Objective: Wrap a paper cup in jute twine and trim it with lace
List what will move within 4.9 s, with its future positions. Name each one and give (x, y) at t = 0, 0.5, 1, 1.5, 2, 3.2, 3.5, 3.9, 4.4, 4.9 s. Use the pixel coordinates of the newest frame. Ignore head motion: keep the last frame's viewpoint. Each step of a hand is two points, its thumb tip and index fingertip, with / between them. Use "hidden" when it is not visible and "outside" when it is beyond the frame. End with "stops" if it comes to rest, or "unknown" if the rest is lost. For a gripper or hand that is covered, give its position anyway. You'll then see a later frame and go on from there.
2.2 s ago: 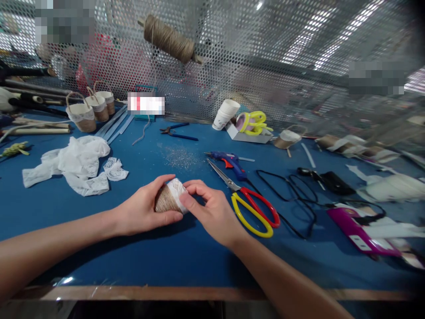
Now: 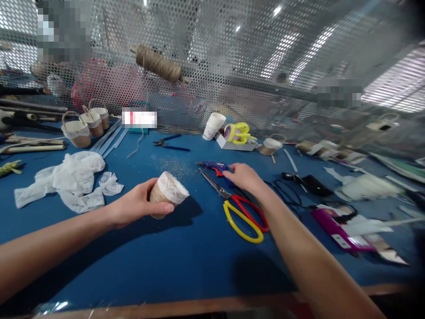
twine-wrapped paper cup with lace trim: (167, 194) (169, 195) (164, 196) (165, 197) (165, 198) (162, 193) (160, 191) (159, 188) (164, 190) (162, 191)
blue hot glue gun: (221, 168) (227, 156) (219, 172) (210, 190) (209, 189) (211, 190) (210, 189) (212, 189) (221, 178) (207, 179)
left hand: (175, 206)/(173, 190) (174, 219)/(174, 181) (165, 197)/(171, 188) (166, 198)/(172, 189) (166, 199)/(171, 190) (161, 192)/(168, 185) (159, 191)/(165, 183) (159, 188)/(163, 181) (153, 186)/(170, 182) (142, 178)/(172, 183)

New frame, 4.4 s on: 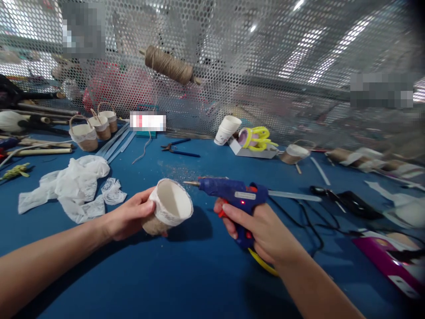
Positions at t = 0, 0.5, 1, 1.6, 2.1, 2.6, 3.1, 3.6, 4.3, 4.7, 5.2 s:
twine-wrapped paper cup with lace trim: (168, 207) (165, 209) (164, 209) (164, 206) (165, 203) (163, 205) (165, 210) (165, 211) (166, 198) stops
blue hot glue gun: (238, 197) (220, 198) (225, 201) (230, 196) (222, 199) (229, 204) (228, 205) (226, 208) (232, 196) (220, 198) (225, 205)
left hand: (155, 203)/(176, 197) (142, 194)/(177, 199) (152, 196)/(175, 204) (147, 198)/(174, 198) (147, 199)/(174, 195) (153, 197)/(173, 198) (153, 201)/(175, 203) (159, 205)/(176, 201) (149, 202)/(170, 185) (152, 201)/(171, 180) (159, 202)/(167, 187)
right hand: (219, 203)/(216, 211) (213, 202)/(213, 218) (207, 208)/(211, 222) (216, 200)/(216, 216) (209, 205)/(209, 220) (211, 214)/(226, 232) (212, 216)/(235, 236) (211, 219)/(232, 234) (217, 200)/(217, 216) (209, 203)/(206, 220) (209, 213)/(229, 235)

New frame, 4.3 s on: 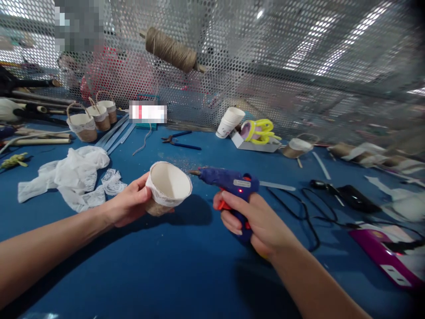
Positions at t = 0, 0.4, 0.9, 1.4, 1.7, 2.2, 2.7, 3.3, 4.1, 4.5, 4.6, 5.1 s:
twine-wrapped paper cup with lace trim: (168, 188) (169, 187) (167, 188) (166, 191) (169, 193) (167, 192) (165, 187) (165, 186) (162, 182) (162, 181) (164, 183) (166, 193)
blue hot glue gun: (234, 186) (222, 188) (227, 195) (229, 193) (234, 191) (228, 197) (240, 196) (238, 197) (239, 199) (243, 199) (246, 195) (237, 196)
left hand: (151, 191)/(171, 175) (154, 190)/(172, 170) (160, 192)/(168, 177) (161, 194)/(170, 180) (161, 197)/(169, 182) (162, 198)/(169, 179) (159, 186)/(167, 179) (161, 190)/(165, 177) (158, 187)/(161, 174) (158, 187)/(161, 172) (158, 189)/(162, 174) (158, 192)/(168, 182)
right hand: (219, 191)/(219, 207) (211, 193)/(208, 210) (211, 204)/(230, 225) (212, 204)/(236, 229) (215, 203)/(237, 227) (215, 206)/(237, 231) (220, 204)/(229, 218) (219, 207)/(232, 223) (219, 209)/(233, 222) (221, 208)/(234, 224) (223, 205)/(230, 220) (218, 207)/(223, 214)

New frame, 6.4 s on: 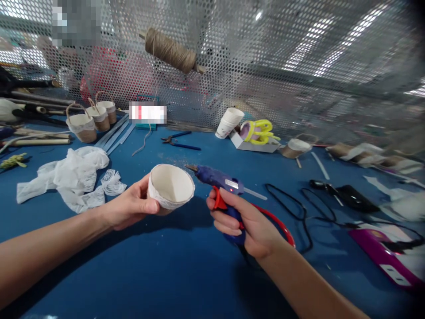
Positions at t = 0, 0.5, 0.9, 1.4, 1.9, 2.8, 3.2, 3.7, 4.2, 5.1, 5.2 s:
twine-wrapped paper cup with lace trim: (170, 189) (169, 188) (167, 190) (169, 190) (168, 186) (168, 189) (169, 195) (169, 202) (168, 203) (168, 192) (169, 190)
blue hot glue gun: (224, 188) (225, 188) (228, 194) (244, 184) (218, 189) (232, 189) (232, 192) (230, 192) (230, 198) (234, 193) (243, 186)
left hand: (158, 206)/(174, 173) (160, 202)/(172, 176) (166, 208)/(170, 181) (163, 208)/(171, 179) (162, 204)/(170, 172) (167, 208)/(168, 180) (167, 211)/(171, 184) (161, 213)/(174, 192) (159, 212)/(176, 193) (163, 208)/(170, 181) (163, 206)/(171, 177)
right hand: (218, 189)/(213, 198) (211, 194)/(208, 207) (210, 204)/(229, 231) (224, 192)/(221, 207) (215, 191)/(209, 203) (214, 199)/(220, 218) (214, 203)/(235, 226) (216, 205)/(222, 219) (217, 209)/(231, 229) (220, 206)/(224, 221) (225, 196)/(222, 211)

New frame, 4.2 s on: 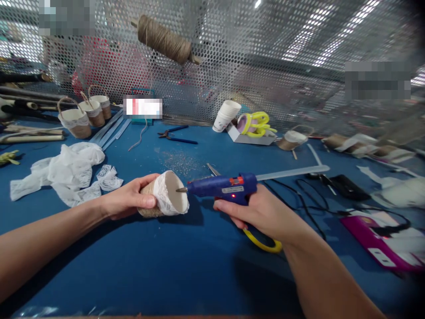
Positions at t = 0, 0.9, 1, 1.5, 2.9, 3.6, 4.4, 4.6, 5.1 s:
twine-wrapped paper cup with lace trim: (165, 195) (164, 185) (165, 183) (160, 172) (158, 169) (159, 173) (157, 167) stops
blue hot glue gun: (226, 189) (230, 184) (238, 177) (232, 183) (230, 186) (230, 184) (231, 187) (230, 187) (236, 182)
left hand: (155, 204)/(172, 185) (159, 200)/(166, 174) (159, 198)/(167, 170) (163, 189)/(157, 161) (162, 187)/(153, 159) (164, 192)/(156, 162) (160, 185)/(152, 156) (160, 185)/(151, 156) (159, 182)/(151, 155)
right hand: (213, 200)/(227, 218) (216, 197)/(220, 211) (220, 187)/(218, 201) (211, 191)/(223, 206) (211, 193)/(233, 216) (210, 191)/(229, 211) (210, 194)/(232, 217) (210, 195)/(232, 218) (216, 191)/(216, 199)

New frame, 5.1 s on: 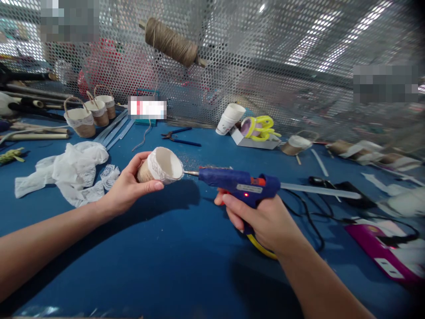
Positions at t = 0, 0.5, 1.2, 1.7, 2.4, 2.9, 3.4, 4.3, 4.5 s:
twine-wrapped paper cup with lace trim: (161, 167) (168, 176) (168, 176) (167, 179) (169, 175) (167, 176) (168, 178) (164, 176) (164, 176)
blue hot glue gun: (242, 187) (226, 180) (227, 183) (231, 185) (226, 178) (219, 184) (224, 187) (212, 185) (213, 185)
left hand: (163, 183)/(156, 156) (163, 190)/(168, 163) (168, 190)/(164, 165) (171, 196)/(166, 170) (168, 195)/(161, 165) (170, 195)/(158, 166) (172, 197)/(160, 169) stops
right hand: (222, 195)/(221, 203) (220, 182)/(217, 190) (208, 189)/(214, 209) (214, 196)/(226, 211) (219, 183)/(217, 197) (208, 189)/(207, 204) (209, 198)/(225, 218) (206, 187)/(203, 197) (205, 188)/(202, 202)

